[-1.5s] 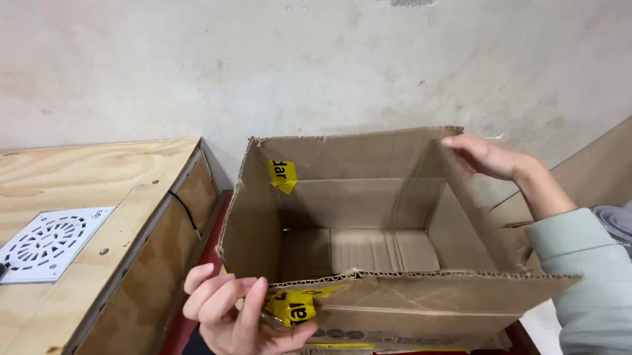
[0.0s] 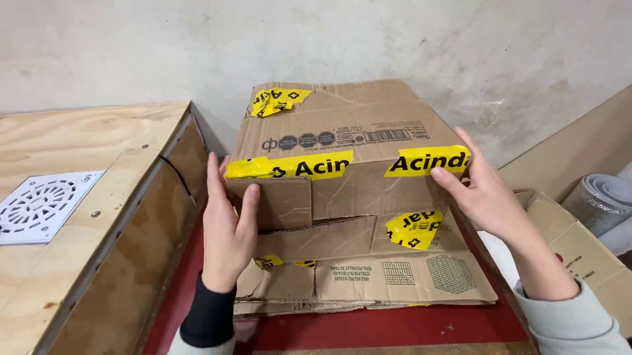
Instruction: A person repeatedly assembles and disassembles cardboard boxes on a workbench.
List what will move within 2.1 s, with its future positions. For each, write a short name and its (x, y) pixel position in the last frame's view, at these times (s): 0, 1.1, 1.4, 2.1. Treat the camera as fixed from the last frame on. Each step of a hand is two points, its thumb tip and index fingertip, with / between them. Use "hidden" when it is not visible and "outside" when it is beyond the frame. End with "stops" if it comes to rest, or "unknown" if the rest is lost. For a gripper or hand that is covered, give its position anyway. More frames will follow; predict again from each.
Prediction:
cardboard box with yellow tape: (341, 163) (341, 172) (355, 185) (334, 207)
left hand: (253, 188)/(210, 153) (324, 287)/(331, 271) (313, 307)/(288, 297) (205, 270)/(243, 247)
right hand: (435, 168)/(456, 126) (431, 236)/(408, 147) (457, 200)/(420, 153) (496, 248)/(443, 231)

